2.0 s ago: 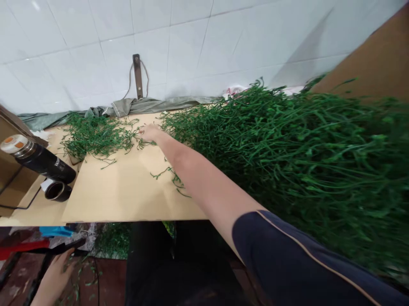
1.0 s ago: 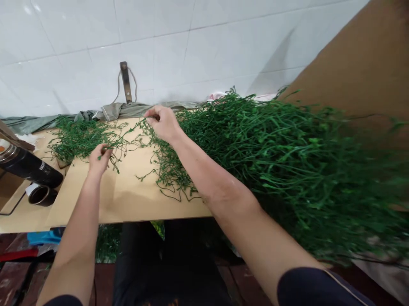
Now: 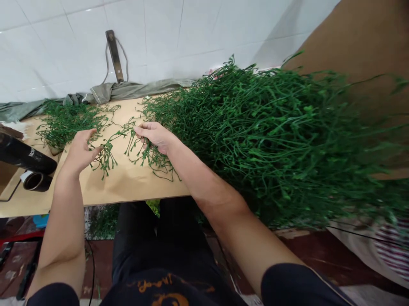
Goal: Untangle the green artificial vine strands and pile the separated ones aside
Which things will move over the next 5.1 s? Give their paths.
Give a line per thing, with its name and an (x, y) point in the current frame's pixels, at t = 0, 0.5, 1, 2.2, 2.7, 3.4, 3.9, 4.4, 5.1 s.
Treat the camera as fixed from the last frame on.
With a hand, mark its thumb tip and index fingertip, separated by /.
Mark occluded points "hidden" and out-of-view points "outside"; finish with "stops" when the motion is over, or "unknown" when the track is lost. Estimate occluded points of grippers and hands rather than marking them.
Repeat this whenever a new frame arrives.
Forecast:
green artificial vine strand: (121, 144) (130, 150) (131, 153) (148, 137) (149, 112) (155, 125) (157, 141) (154, 138) (150, 134)
left hand: (103, 146)/(97, 133) (122, 144)/(122, 145) (141, 154)/(141, 160) (152, 151)/(147, 169) (175, 124)/(165, 117) (177, 135)/(171, 154) (172, 156)/(170, 168) unknown
right hand: (131, 128)/(138, 135) (126, 134)/(131, 142) (128, 141)/(140, 150) (173, 89)/(168, 102) (162, 74)/(161, 98) (165, 89)/(164, 99) (192, 73)/(184, 86) (168, 86)/(178, 102) (154, 122)/(169, 126)

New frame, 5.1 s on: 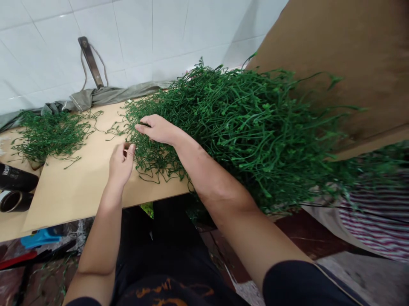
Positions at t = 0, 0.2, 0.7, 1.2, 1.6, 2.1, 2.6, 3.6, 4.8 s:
green artificial vine strand: (131, 141) (129, 141) (129, 142) (130, 148) (124, 152) (110, 145) (120, 155) (119, 147) (120, 147)
left hand: (132, 144)/(132, 148) (133, 139)/(122, 133) (121, 130)/(116, 138) (117, 122)/(119, 134) (76, 128)/(75, 136) (102, 130)/(101, 127) (98, 131)/(93, 129) (111, 133)/(110, 128) (101, 131)/(110, 129)
right hand: (133, 128)/(148, 132) (129, 131)/(147, 132) (125, 137)/(139, 145) (135, 135)/(144, 150) (130, 144)/(147, 156) (137, 127)/(146, 134) (123, 155)/(136, 163) (117, 149)/(128, 152) (123, 144)/(131, 152)

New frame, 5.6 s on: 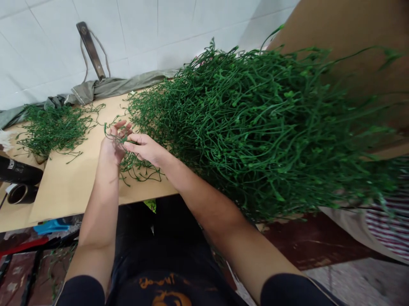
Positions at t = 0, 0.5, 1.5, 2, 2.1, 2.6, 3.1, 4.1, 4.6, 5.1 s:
green artificial vine strand: (121, 138) (124, 132) (122, 137) (130, 147) (130, 144) (128, 128) (129, 125) (120, 127) stops
left hand: (113, 124)/(121, 124) (100, 127)/(110, 128) (91, 127)/(95, 126) (124, 155)/(127, 145) (122, 155)/(126, 138) (124, 129)/(122, 128) (128, 126)/(125, 126) (123, 134)/(125, 146) (121, 136)/(125, 142) (123, 129)/(127, 139)
right hand: (122, 147)/(130, 151) (137, 123)/(144, 124) (133, 138)/(144, 148) (137, 94)/(142, 112) (135, 96)/(141, 112) (138, 87)/(146, 107) (121, 121)/(130, 124) (129, 125)/(127, 126) (126, 121)/(125, 121) (125, 114)/(122, 113)

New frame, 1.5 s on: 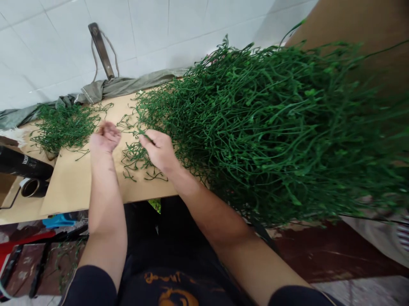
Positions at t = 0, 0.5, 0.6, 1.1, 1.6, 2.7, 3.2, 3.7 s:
green artificial vine strand: (130, 136) (137, 146) (137, 143) (136, 127) (136, 125) (128, 126) stops
left hand: (100, 126)/(104, 125) (131, 154)/(133, 144) (128, 153)/(133, 137) (132, 128)/(130, 128) (135, 125)/(133, 125) (130, 133)/(132, 144) (129, 135)/(132, 141) (131, 128)/(134, 138)
right hand: (140, 137)/(151, 148) (146, 93)/(150, 111) (144, 96)/(149, 112) (147, 87)/(154, 106) (129, 121)/(137, 123) (136, 124)/(134, 125) (134, 120)/(133, 120) (133, 114)/(130, 113)

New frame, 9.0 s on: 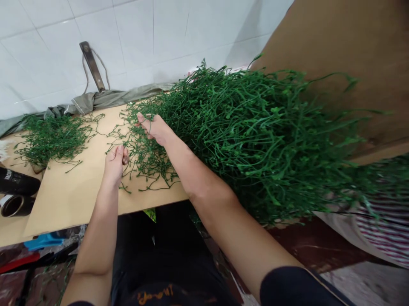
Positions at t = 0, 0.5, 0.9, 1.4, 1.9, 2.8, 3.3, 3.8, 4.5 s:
green artificial vine strand: (137, 126) (135, 137) (134, 130) (132, 136) (139, 131) (140, 129) (142, 134) (128, 130) (141, 132)
left hand: (123, 140)/(122, 156) (132, 148)/(131, 151) (130, 131)/(125, 126) (105, 122)/(113, 126) (134, 120)/(136, 128) (142, 117)/(138, 120) (149, 123)/(149, 125) unknown
right hand: (137, 115)/(139, 127) (132, 121)/(136, 134) (132, 128)/(140, 137) (125, 142)/(133, 148) (127, 130)/(133, 140) (130, 130)/(138, 143) (128, 138)/(136, 146) (130, 132)/(136, 145) (143, 121)/(142, 127)

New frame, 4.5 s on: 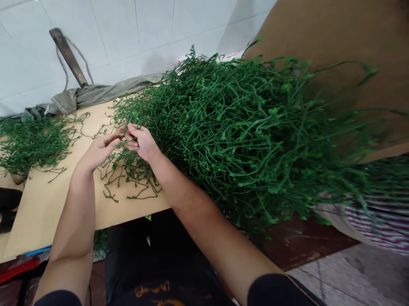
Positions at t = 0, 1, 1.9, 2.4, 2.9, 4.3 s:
green artificial vine strand: (125, 136) (119, 134) (116, 133) (130, 131) (129, 130) (136, 144)
left hand: (121, 140)/(123, 139) (98, 140)/(103, 141) (113, 103)/(118, 122) (97, 95)/(105, 115) (63, 116)/(74, 129) (130, 140)/(128, 130)
right hand: (126, 123)/(125, 131) (129, 130)/(133, 129) (115, 137)/(121, 143) (116, 127)/(122, 141) (123, 122)/(126, 136) (129, 123)/(127, 132)

